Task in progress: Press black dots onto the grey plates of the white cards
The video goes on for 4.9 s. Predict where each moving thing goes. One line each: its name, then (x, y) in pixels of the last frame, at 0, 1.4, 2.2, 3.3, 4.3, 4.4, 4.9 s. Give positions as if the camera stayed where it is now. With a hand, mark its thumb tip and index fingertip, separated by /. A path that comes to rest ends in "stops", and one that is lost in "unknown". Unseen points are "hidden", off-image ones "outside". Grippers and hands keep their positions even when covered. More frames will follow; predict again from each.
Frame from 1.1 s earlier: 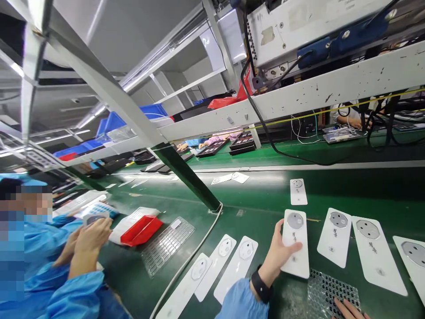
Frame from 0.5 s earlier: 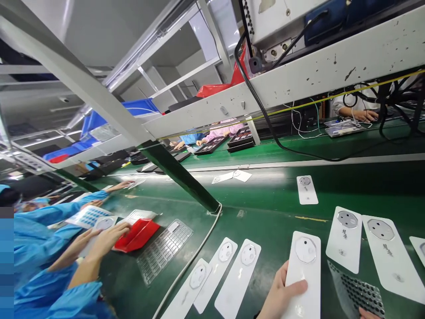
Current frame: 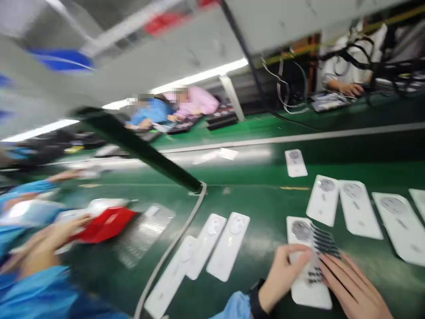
white card with grey plate: (307, 263) (317, 279) (304, 261) (306, 281) (309, 275) (311, 280) (308, 279)
clear sheet of black dots: (323, 253) (326, 272) (339, 283) (335, 279) stops
left hand: (307, 255)/(303, 253) (317, 259)/(323, 267) (306, 254)/(303, 242) (308, 261)/(308, 256) (313, 263)/(314, 262) (311, 260)/(313, 259) (311, 262)/(311, 263)
right hand: (332, 300)/(314, 276) (328, 272)/(321, 269) (332, 262)/(324, 262) (324, 280)/(306, 258) (330, 264)/(328, 238) (331, 262)/(329, 237) (328, 266)/(328, 241)

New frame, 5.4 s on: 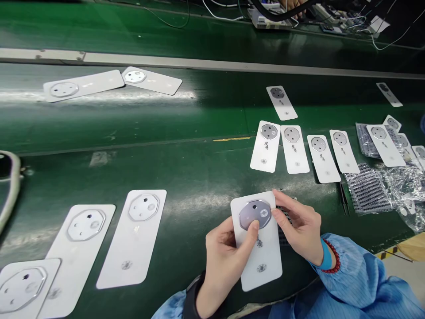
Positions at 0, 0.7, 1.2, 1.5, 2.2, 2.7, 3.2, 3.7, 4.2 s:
white card with grey plate: (257, 240) (237, 235) (258, 232) (260, 234) (260, 235) (245, 224) (258, 243) (256, 247) (256, 252)
clear sheet of black dots: (284, 229) (281, 220) (279, 227) (284, 227) (285, 227) (288, 228) (292, 221) stops
left hand: (259, 223)/(256, 227) (236, 207)/(240, 209) (266, 217)/(269, 219) (267, 218)/(273, 218) (265, 214)/(270, 217) (246, 209)/(240, 201) (257, 226)/(261, 215) (253, 223)/(256, 217) (254, 223)/(254, 228)
right hand: (273, 213)/(273, 192) (278, 211)/(271, 206) (276, 220)/(267, 215) (273, 219)/(265, 219) (271, 219)/(265, 221) (284, 212)/(277, 213) (269, 220)/(258, 223) (273, 230)/(255, 221) (291, 209)/(281, 196)

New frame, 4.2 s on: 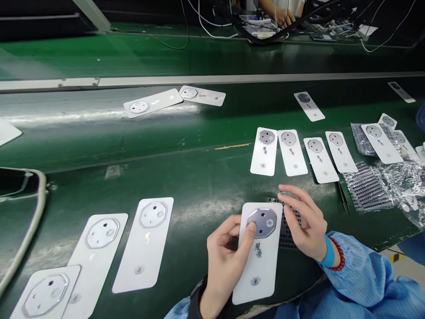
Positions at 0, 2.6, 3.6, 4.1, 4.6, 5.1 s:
white card with grey plate: (258, 252) (291, 102) stops
white card with grey plate: (203, 96) hidden (239, 217) (272, 235) (272, 230) (272, 226)
clear sheet of black dots: (288, 226) (289, 205) (286, 223) (280, 233) (301, 227) (291, 232)
left hand: (255, 223)/(256, 229) (220, 98)/(219, 97) (231, 205)/(232, 200) (269, 218)/(270, 223) unknown
right hand: (289, 209)/(278, 197) (290, 197)/(280, 194) (279, 218)/(274, 210) (282, 230)/(274, 220) (272, 220)/(268, 220) (273, 224)/(271, 227)

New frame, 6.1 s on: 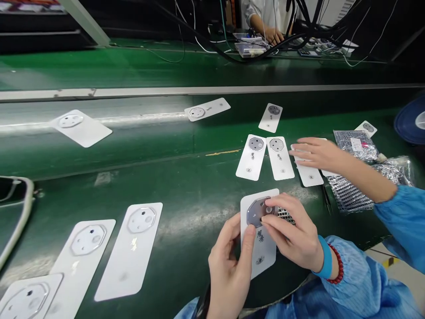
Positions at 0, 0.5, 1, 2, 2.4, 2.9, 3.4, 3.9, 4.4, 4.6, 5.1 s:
white card with grey plate: (260, 234) (257, 237) (224, 230) (255, 238) (256, 237) (258, 238) (251, 233) (256, 240) (261, 236) (260, 240) (261, 242)
clear sheet of black dots: (284, 222) (284, 222) (278, 230) (280, 236) (280, 236) (280, 238) (279, 234) (287, 220) stops
left hand: (254, 227)/(250, 212) (258, 223)/(255, 216) (225, 212)/(217, 202) (261, 222)/(266, 222) (262, 221)/(267, 221) (261, 219)/(267, 220) (251, 214)/(253, 212) (256, 220)/(253, 209) (259, 225)/(262, 214) (258, 222)/(259, 214) (260, 219)/(257, 213)
right hand: (271, 223)/(260, 222) (272, 237)/(257, 226) (280, 215)/(271, 209) (268, 220)/(262, 223) (268, 221)/(263, 223) (264, 218)/(263, 224) (270, 217)/(267, 221) (269, 214)/(263, 219) (277, 225)/(261, 225) (274, 231)/(260, 223) (281, 212)/(276, 194)

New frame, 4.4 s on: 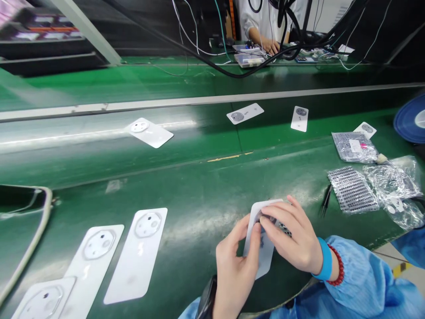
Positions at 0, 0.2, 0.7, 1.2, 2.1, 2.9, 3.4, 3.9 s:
white card with grey plate: (261, 239) (260, 243) (261, 245) (268, 242) (238, 131) (267, 125) stops
white card with grey plate: (245, 113) (245, 113) (245, 113) (245, 113) (245, 113) (279, 99) (238, 248) (266, 253)
left hand: (258, 228)/(261, 216) (257, 224)/(258, 217) (258, 221)/(256, 216) (253, 218)/(252, 208) (230, 112)/(223, 106) (254, 91)/(253, 93) (234, 207)/(226, 200) (257, 210)/(264, 213)
right hand: (274, 227)/(259, 227) (272, 233)/(258, 226) (279, 215)/(273, 197) (267, 225)/(264, 200) (288, 190)/(277, 184) (293, 189)/(286, 188) (279, 209)/(275, 210) (274, 209)/(268, 209)

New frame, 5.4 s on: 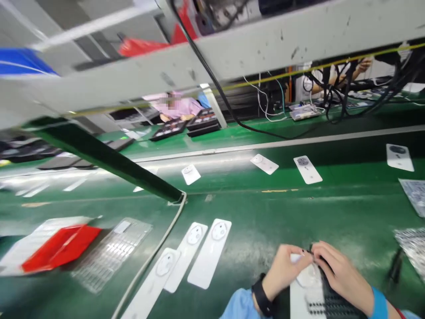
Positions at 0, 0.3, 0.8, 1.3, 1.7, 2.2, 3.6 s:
white card with grey plate: (307, 288) (282, 257) (309, 286) (311, 278) (310, 280) (298, 263) (300, 276)
clear sheet of black dots: (330, 288) (327, 270) (331, 259) (331, 259) (331, 259) (331, 259) (325, 282)
left hand: (309, 256)/(302, 253) (277, 235)/(271, 223) (302, 254)/(299, 239) (310, 262)/(306, 244) (309, 261)/(302, 243) (301, 249)/(294, 242) (309, 257)/(315, 261)
right hand: (317, 257)/(311, 259) (333, 250)/(331, 255) (312, 255)/(306, 258) (322, 261)/(308, 259) (323, 269)/(306, 256) (342, 265)/(326, 248) (316, 257)/(313, 261)

